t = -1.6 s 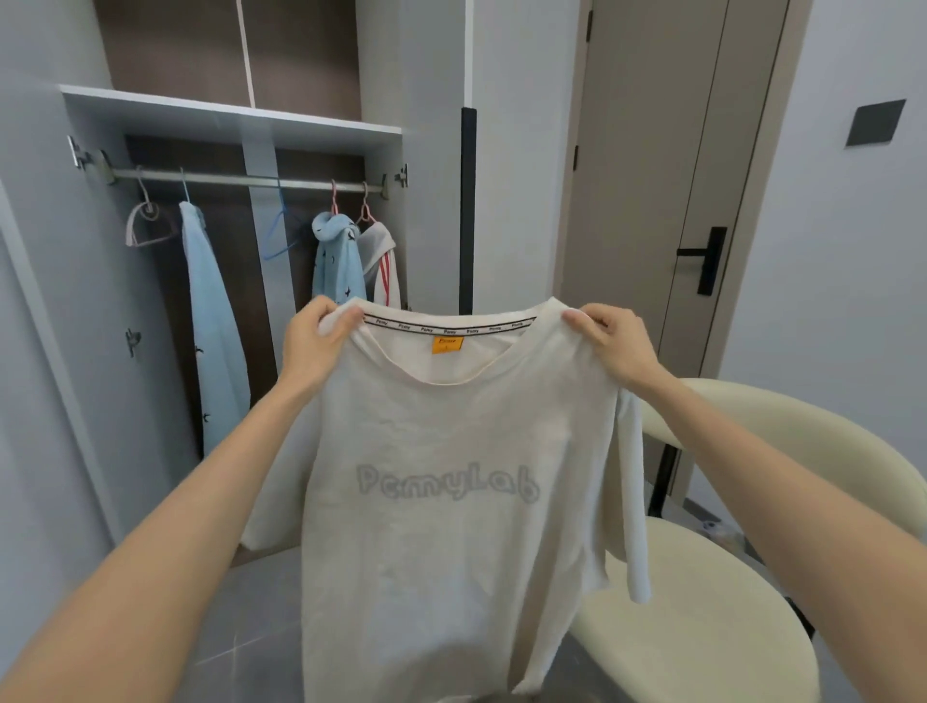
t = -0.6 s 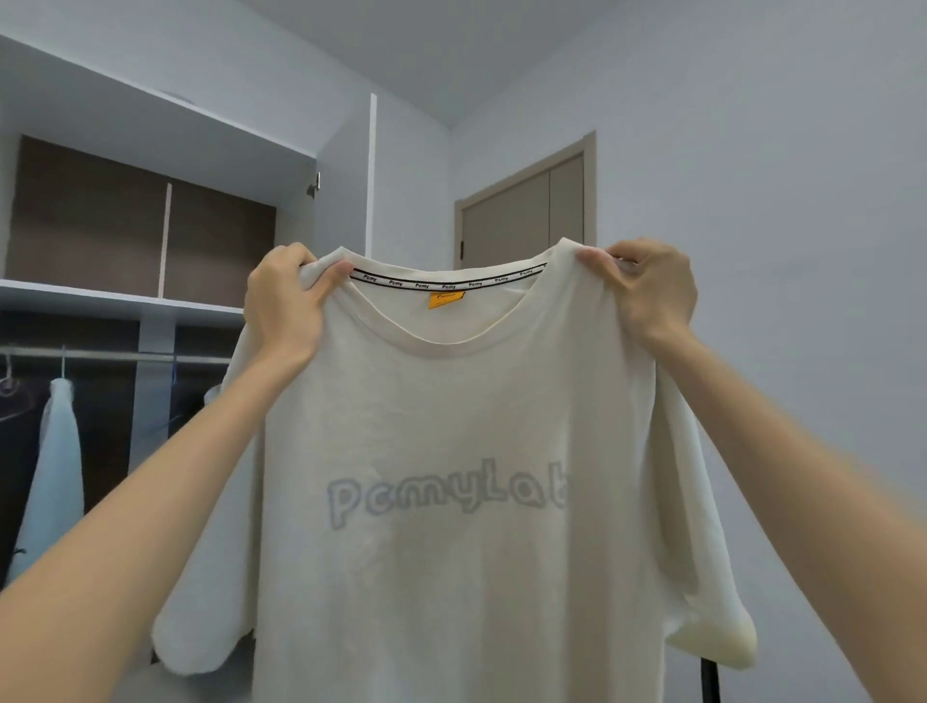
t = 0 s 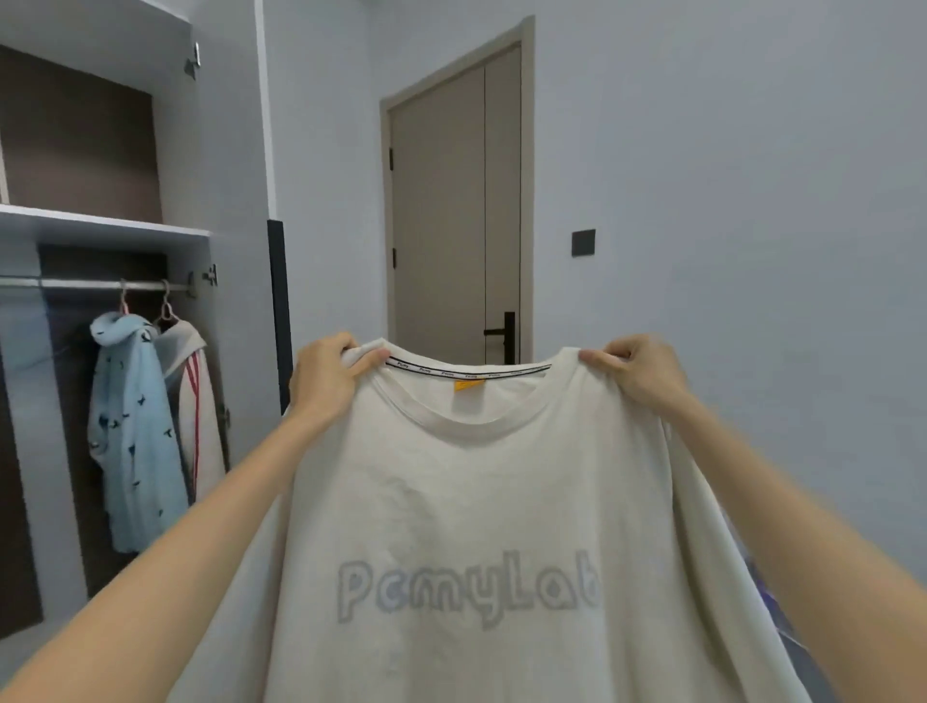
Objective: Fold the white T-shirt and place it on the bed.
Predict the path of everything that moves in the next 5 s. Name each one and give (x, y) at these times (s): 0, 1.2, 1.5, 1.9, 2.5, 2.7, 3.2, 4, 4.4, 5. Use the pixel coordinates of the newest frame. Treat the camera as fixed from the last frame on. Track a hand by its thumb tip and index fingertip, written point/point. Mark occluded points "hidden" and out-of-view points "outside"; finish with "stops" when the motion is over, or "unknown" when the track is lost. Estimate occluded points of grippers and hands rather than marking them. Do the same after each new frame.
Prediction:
white T-shirt: (471, 573) (506, 680) (505, 701) outside outside outside outside outside outside outside
left hand: (387, 344)/(349, 371) (457, 544)/(452, 547) (495, 611)/(485, 590) (491, 614)/(471, 601) (386, 653)/(397, 658) (405, 652)/(402, 660) (386, 619)/(388, 614) (352, 635)/(340, 630) (319, 648)/(312, 639) (318, 613)/(319, 587)
right hand: (581, 351)/(609, 380) (582, 557)/(588, 572) (524, 614)/(537, 596) (550, 630)/(556, 610) (456, 648)/(449, 627) (449, 655)/(444, 633) (456, 651)/(455, 627) (454, 659)/(456, 635) (452, 663)/(456, 637) (376, 647)/(382, 643)

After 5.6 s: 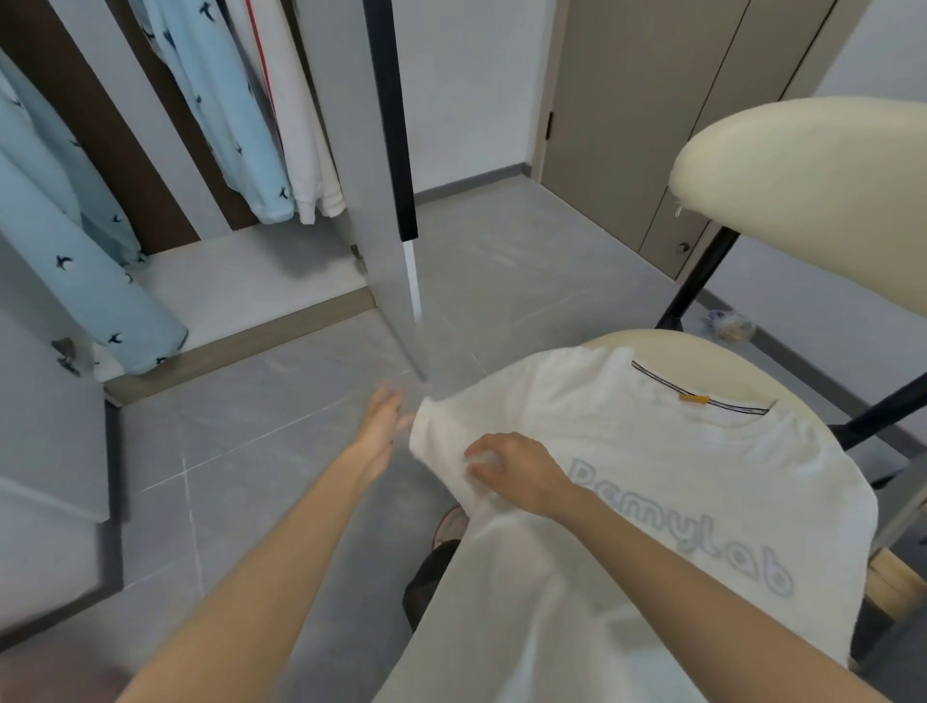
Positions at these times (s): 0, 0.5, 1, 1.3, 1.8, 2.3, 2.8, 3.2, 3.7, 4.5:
white T-shirt: (630, 551) (627, 550) (621, 548) (612, 548) (627, 554) (670, 576) (651, 563) (645, 560) (647, 568) (650, 573)
left hand: (397, 396)/(389, 384) (457, 472)/(464, 504) (429, 440)/(434, 443) (423, 422)/(437, 422) (481, 377)/(482, 343) (574, 456)/(598, 432) (553, 524)/(569, 469) (546, 522)/(566, 510) (552, 518)/(563, 442) (769, 542)/(780, 506)
right hand: (472, 460)/(467, 448) (525, 442)/(522, 407) (523, 438)/(519, 406) (527, 436)/(521, 401) (597, 407)/(591, 385) (728, 445)/(723, 429) (582, 432)/(585, 417) (667, 400)/(661, 397) (619, 462)/(622, 423) (889, 587)/(888, 568)

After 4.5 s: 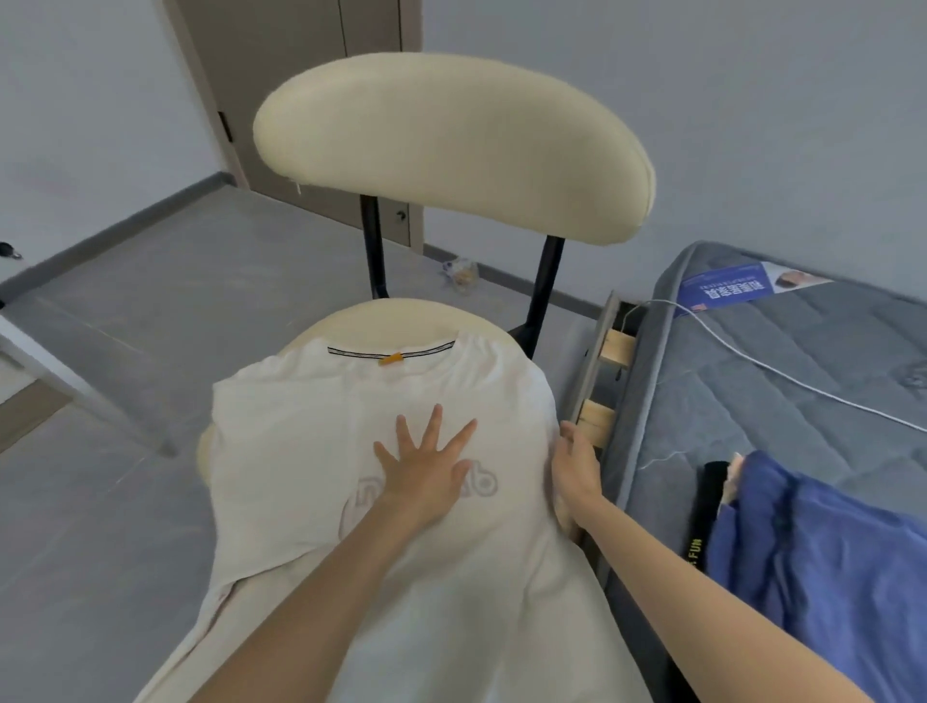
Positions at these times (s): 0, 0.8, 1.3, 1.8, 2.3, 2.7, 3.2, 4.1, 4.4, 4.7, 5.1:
white T-shirt: (398, 536) (398, 517) (416, 516) (433, 532) (437, 527) (438, 546) (422, 566) (416, 578) (417, 578) (418, 586) (413, 585)
left hand: (465, 455)/(470, 419) (473, 454)/(469, 416) (474, 434)/(472, 400) (535, 378)/(545, 395) (506, 358)/(520, 362) (601, 470)/(582, 423) (657, 457)/(581, 435) (536, 425)/(532, 417) (578, 449)/(545, 406) (561, 464)/(544, 457) (572, 489)/(557, 475)
right hand: (560, 438)/(562, 422) (561, 400)/(563, 417) (592, 376)/(601, 391) (577, 399)/(582, 414) (635, 393)/(644, 414) (654, 364)/(648, 379) (624, 369)/(588, 387) (610, 351)/(612, 346) (628, 347)/(619, 341) (652, 341)/(638, 333) (632, 349)/(636, 348)

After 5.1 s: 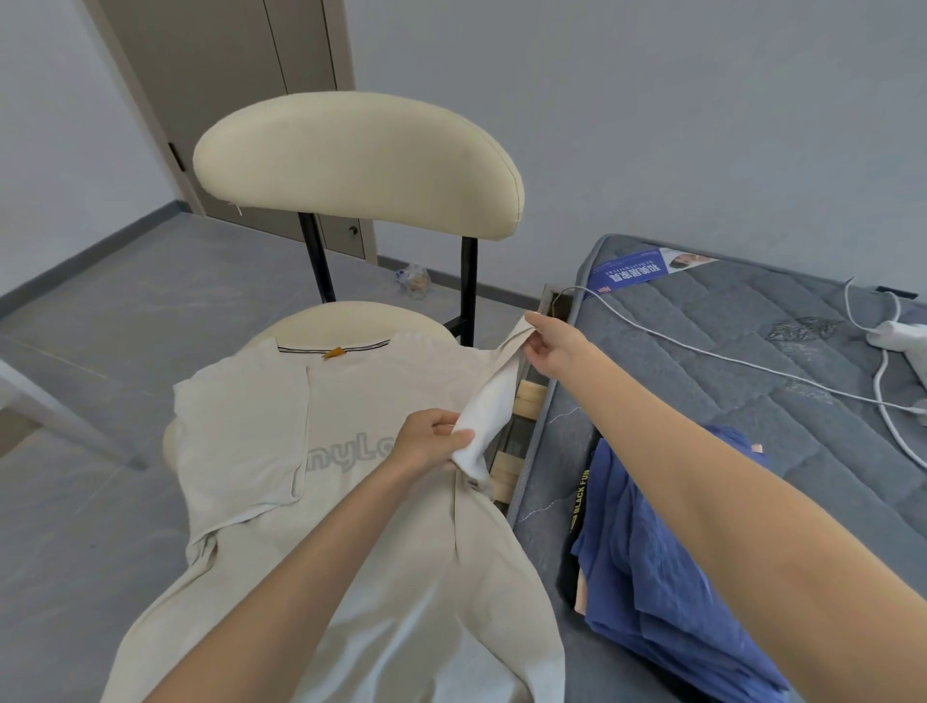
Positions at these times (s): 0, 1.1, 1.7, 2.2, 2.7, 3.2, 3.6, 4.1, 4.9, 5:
white T-shirt: (348, 522) (345, 513) (343, 531) (345, 542) (354, 529) (350, 487) (353, 480) (346, 408) (332, 456) (333, 478)
left hand: (470, 432)/(463, 425) (414, 451)/(398, 409) (428, 480)/(433, 443) (430, 487)/(429, 448) (328, 420)/(326, 383) (274, 388)/(247, 344) (280, 391)/(246, 360) (263, 281)/(239, 276) (245, 367)/(224, 354) (244, 402)/(235, 392)
right hand: (519, 321)/(523, 320) (441, 416)/(434, 389) (469, 518)/(485, 463) (510, 513)/(519, 477) (429, 424)/(435, 407) (414, 378)/(426, 332) (409, 379)/(425, 350) (408, 275)/(414, 275) (421, 345)/(420, 328) (424, 383)/(418, 364)

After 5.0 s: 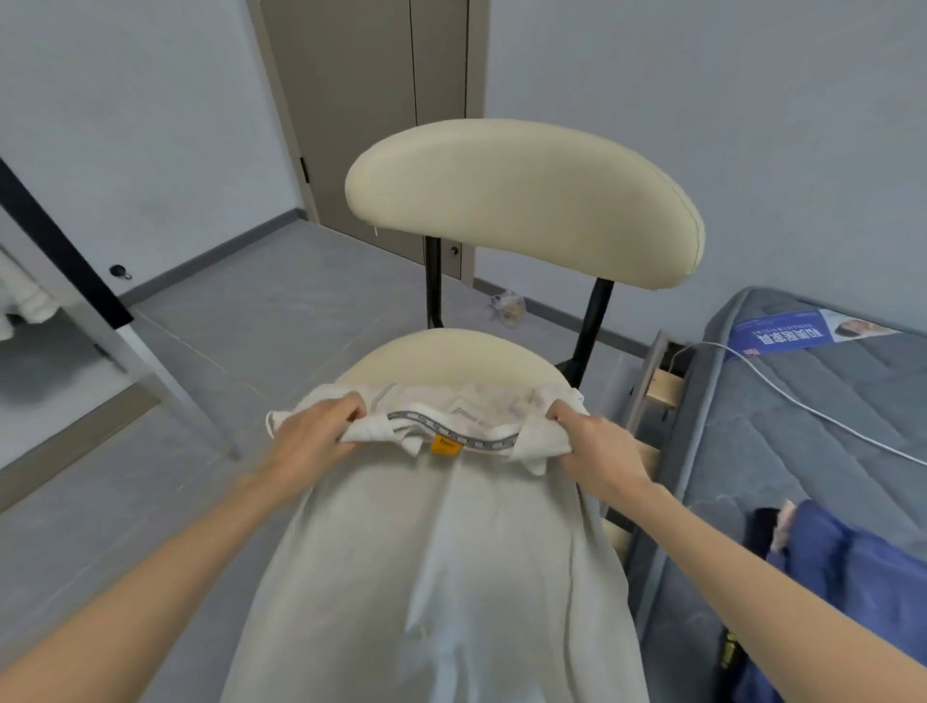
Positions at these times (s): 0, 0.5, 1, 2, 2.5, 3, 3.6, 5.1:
white T-shirt: (446, 536) (442, 577) (448, 592) (451, 529) (447, 534) (454, 529) (453, 518) (447, 460)
left hand: (364, 434)/(358, 423) (349, 515)/(363, 501) (420, 508)/(416, 494) (492, 444)/(482, 408) (480, 447)/(476, 415) (418, 415)/(416, 384) (395, 402)/(389, 390) (287, 537)/(337, 498)
right hand: (555, 443)/(549, 419) (550, 510)/(543, 488) (550, 542)/(542, 515) (623, 422)/(618, 431) (611, 447)/(605, 472) (534, 419)/(546, 390) (514, 413)/(538, 407) (590, 501)/(564, 464)

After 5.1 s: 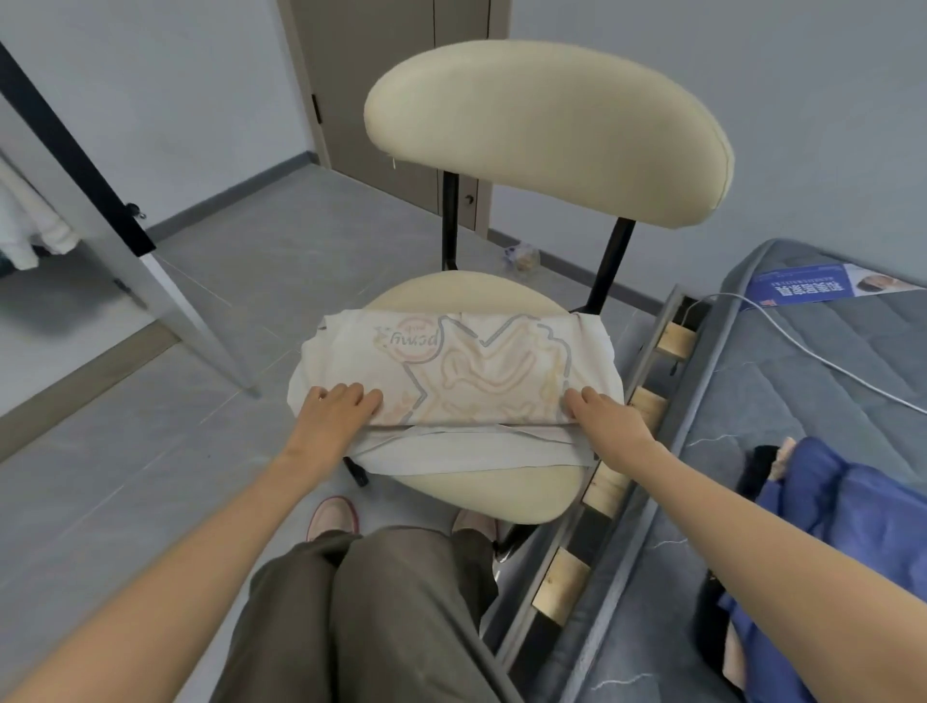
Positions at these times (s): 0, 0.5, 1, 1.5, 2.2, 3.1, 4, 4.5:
white T-shirt: (461, 388) (464, 398) (461, 397) (462, 397) (461, 400) (471, 400) (468, 412) (461, 412)
left hand: (311, 451)/(357, 417) (305, 478)/(351, 432) (361, 398)/(358, 405) (357, 410)/(360, 402) (339, 445)/(383, 387) (321, 343)/(368, 309) (342, 491)/(390, 438) (354, 431)/(359, 407)
right hand: (596, 433)/(573, 398) (603, 445)/(587, 414) (517, 463)/(502, 438) (491, 475)/(476, 463) (557, 433)/(537, 387) (608, 352)/(574, 323) (604, 480)/(582, 414) (521, 426)/(503, 391)

